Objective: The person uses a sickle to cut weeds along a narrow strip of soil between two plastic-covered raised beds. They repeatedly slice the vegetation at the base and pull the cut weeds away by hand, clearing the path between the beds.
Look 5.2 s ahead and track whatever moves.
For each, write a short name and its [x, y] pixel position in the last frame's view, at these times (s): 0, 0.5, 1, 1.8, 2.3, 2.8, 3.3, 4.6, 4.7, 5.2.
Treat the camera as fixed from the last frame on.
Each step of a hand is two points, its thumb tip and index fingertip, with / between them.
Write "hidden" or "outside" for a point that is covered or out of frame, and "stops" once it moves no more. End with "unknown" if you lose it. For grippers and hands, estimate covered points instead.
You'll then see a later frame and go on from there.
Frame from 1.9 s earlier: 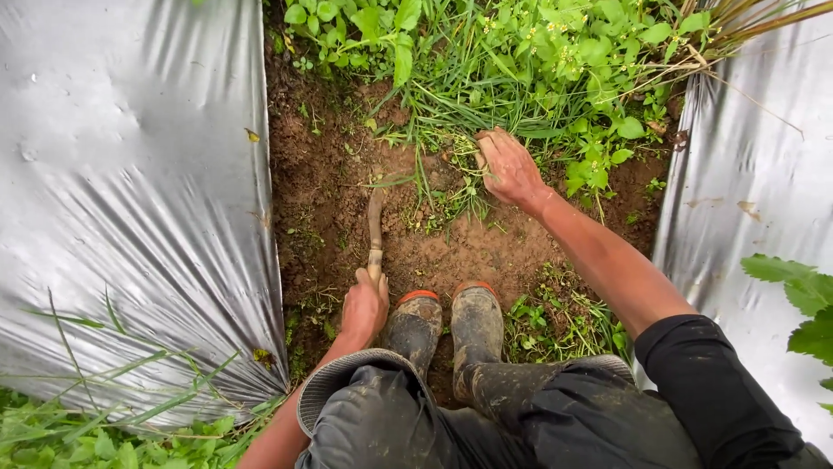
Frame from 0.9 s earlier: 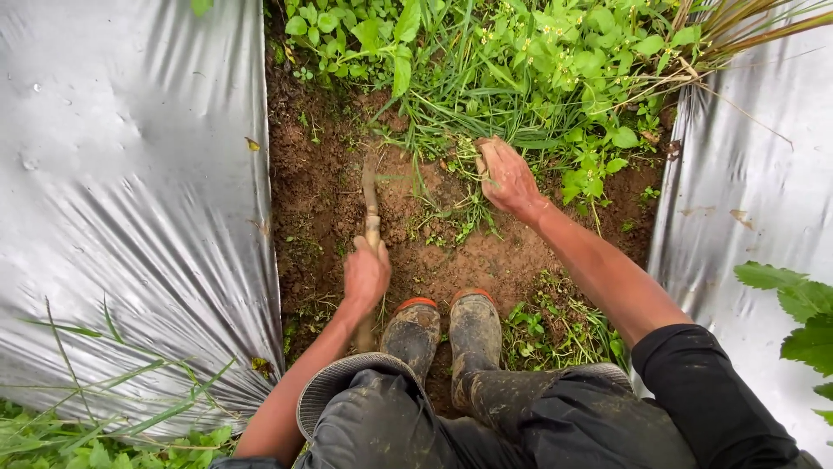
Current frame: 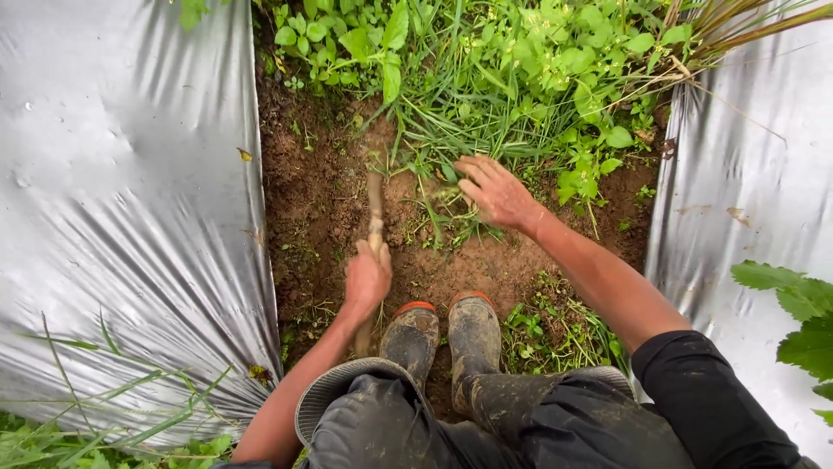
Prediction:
sickle with wooden handle: [376, 219] [397, 231] [387, 226] [376, 220] [387, 242] [399, 246] [364, 225] [358, 228] [388, 248] [356, 236]
clump of cut green weeds: [452, 203] [448, 219] [463, 216] [460, 251] [460, 252] [460, 254] [428, 261] stops
left hand: [389, 248]/[381, 256] [405, 259]/[399, 266] [399, 258]/[388, 264] [396, 253]/[386, 259] [389, 278]/[374, 276] [398, 285]/[387, 289] [380, 255]/[373, 263] [375, 258]/[366, 262] [400, 287]/[388, 288] [370, 266]/[365, 272]
right hand: [460, 194]/[461, 188] [463, 213]/[464, 202] [476, 196]/[481, 186] [470, 265]/[463, 252] [473, 266]/[465, 251] [475, 270]/[468, 252] [460, 262]/[451, 247] [441, 267]/[432, 253] [440, 269]/[434, 255] [438, 258]/[427, 251]

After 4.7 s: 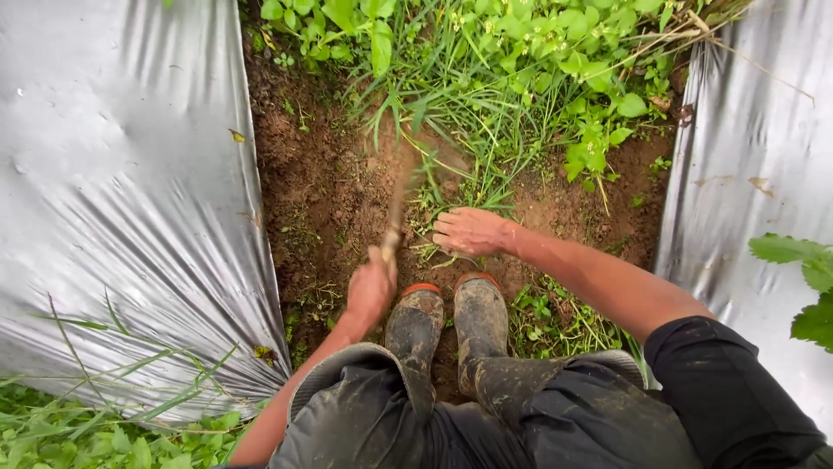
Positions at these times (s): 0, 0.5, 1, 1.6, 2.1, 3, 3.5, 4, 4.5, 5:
sickle with wooden handle: [393, 231] [360, 218] [400, 246] [344, 208] [328, 197] [344, 231] [343, 258] [341, 276] [334, 297] [324, 298]
left hand: [406, 270]/[394, 270] [375, 249]/[371, 255] [409, 276]/[393, 279] [360, 231]/[359, 241] [345, 215]/[347, 229] [360, 251]/[355, 259] [356, 278]/[359, 289] [352, 292]/[361, 306] [345, 313]/[349, 331] [334, 315]/[341, 331]
right hand: [447, 251]/[442, 237] [444, 239]/[433, 233] [457, 254]/[434, 233] [451, 238]/[430, 222] stops

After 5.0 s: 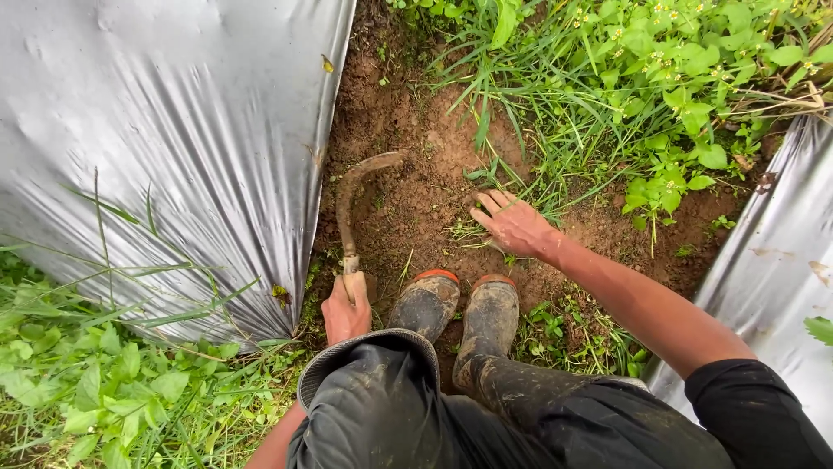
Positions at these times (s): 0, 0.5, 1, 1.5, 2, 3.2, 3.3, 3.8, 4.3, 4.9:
sickle with wooden handle: [350, 255] [371, 247] [394, 248] [409, 227] [387, 202] [412, 165] [406, 173] [391, 182] [407, 192] [425, 181]
clump of cut green weeds: [467, 232] [467, 232] [467, 232] [466, 249] hidden [604, 302] stops
left hand: [357, 275]/[356, 292] [373, 264]/[376, 291] [380, 262]/[384, 296] [391, 236]/[402, 273] [385, 221]/[388, 254] [417, 190]/[410, 214] [413, 199]/[403, 218] [408, 212]/[394, 215] [413, 213]/[402, 219] [432, 201]/[423, 210]
right hand: [488, 242]/[471, 213] [486, 232]/[460, 199] [483, 242]/[467, 225] [485, 251]/[466, 243] [440, 243]/[407, 222] [470, 231]/[452, 210] [479, 251]/[470, 223] [474, 179]/[455, 152] [511, 171]/[507, 164] [511, 192]/[505, 179]

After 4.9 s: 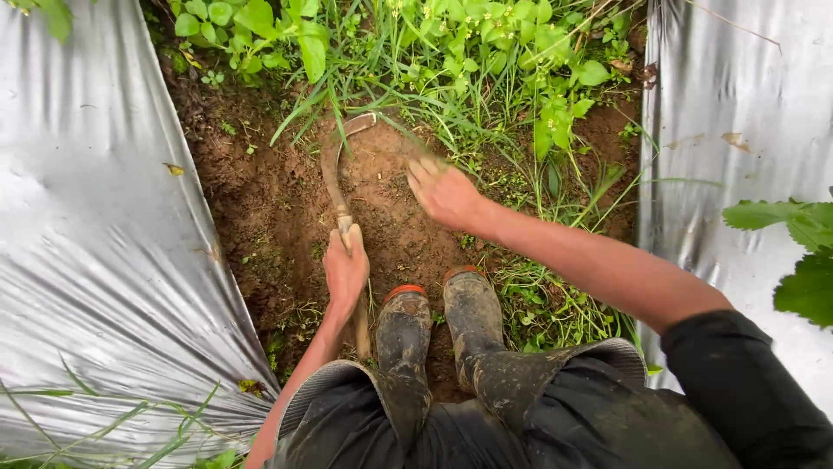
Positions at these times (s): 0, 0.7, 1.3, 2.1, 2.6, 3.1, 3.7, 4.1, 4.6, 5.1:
sickle with wooden handle: [342, 215] [359, 200] [391, 210] [385, 199] [390, 210] [411, 233] [365, 199] [376, 190] [425, 212] [404, 197]
left hand: [356, 232]/[356, 242] [378, 214]/[375, 230] [401, 228]/[396, 240] [394, 216]/[395, 229] [397, 227]/[394, 240] [417, 256]/[402, 264] [378, 217]/[375, 229] [386, 206]/[387, 213] [436, 232]/[422, 239] [411, 216]/[409, 222]
right hand: [424, 190]/[416, 178] [456, 135]/[458, 137] [464, 140]/[468, 151] [483, 196]/[493, 202] [479, 215]/[492, 220] [487, 229]/[502, 240] [456, 213]/[456, 211] [482, 166]/[501, 168] [500, 197]/[502, 204] [504, 207]/[503, 217]

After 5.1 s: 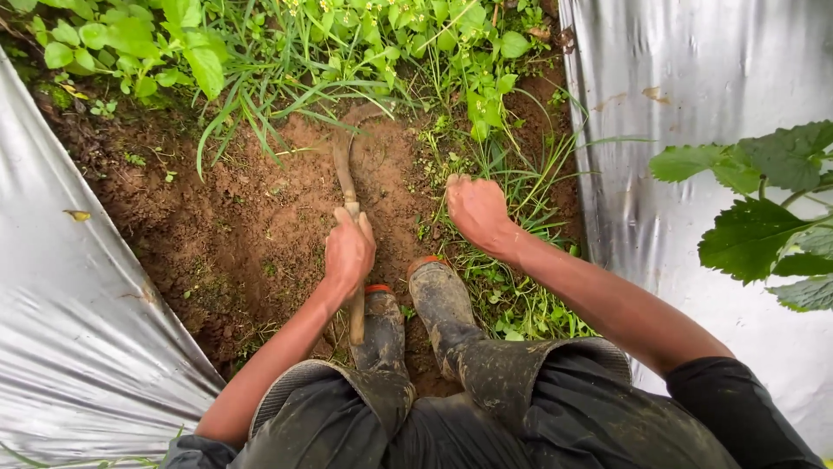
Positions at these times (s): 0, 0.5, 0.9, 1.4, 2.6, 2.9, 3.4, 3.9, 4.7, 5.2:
sickle with wooden handle: [350, 202] [333, 196] [370, 213] [344, 188] [357, 199] [384, 215] [272, 132] [286, 176] [367, 199] [397, 196]
left hand: [361, 220]/[361, 225] [346, 210]/[349, 218] [373, 233]/[372, 238] [363, 206]/[356, 215] [366, 212]/[360, 228] [391, 245]/[375, 241] [286, 164]/[249, 164] [311, 198]/[312, 217] [386, 203]/[387, 212] [407, 205]/[412, 210]
right hand: [453, 195]/[455, 204] [455, 196]/[455, 206] [459, 206]/[461, 221] [477, 236]/[485, 244] [467, 264]/[463, 220] [512, 255]/[494, 238] [400, 251]/[368, 220] [398, 220]/[407, 214] [425, 86]/[403, 72] [450, 65]/[425, 58]

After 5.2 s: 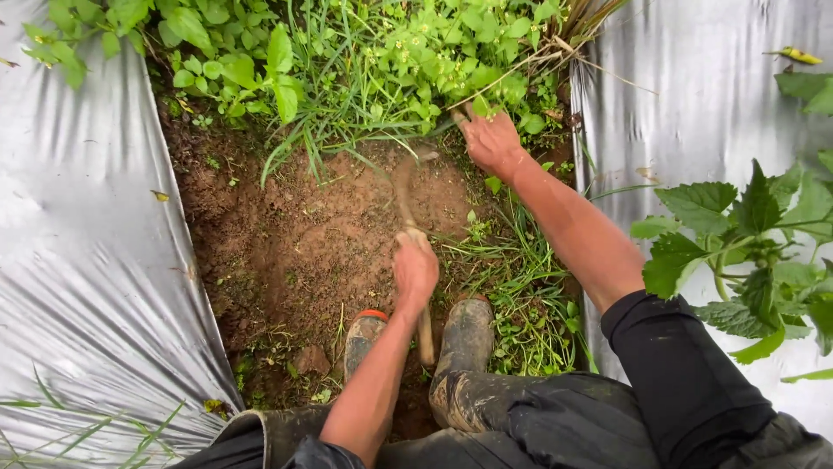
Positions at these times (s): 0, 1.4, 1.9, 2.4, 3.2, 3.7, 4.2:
sickle with wooden handle: [410, 227] [399, 213] [413, 214] [428, 231] [413, 227] [436, 248] [425, 247]
left hand: [417, 235]/[421, 241] [412, 223]/[412, 228] [427, 225]/[421, 233] [440, 249]/[426, 245] [425, 239]/[425, 244] [447, 268]/[443, 274] [433, 263]/[432, 273]
right hand: [473, 126]/[454, 118] [487, 163]/[495, 155] [487, 164]/[496, 159] [490, 167]/[501, 161] [497, 172]/[509, 166] [497, 170]/[503, 153] [495, 166]/[501, 155]

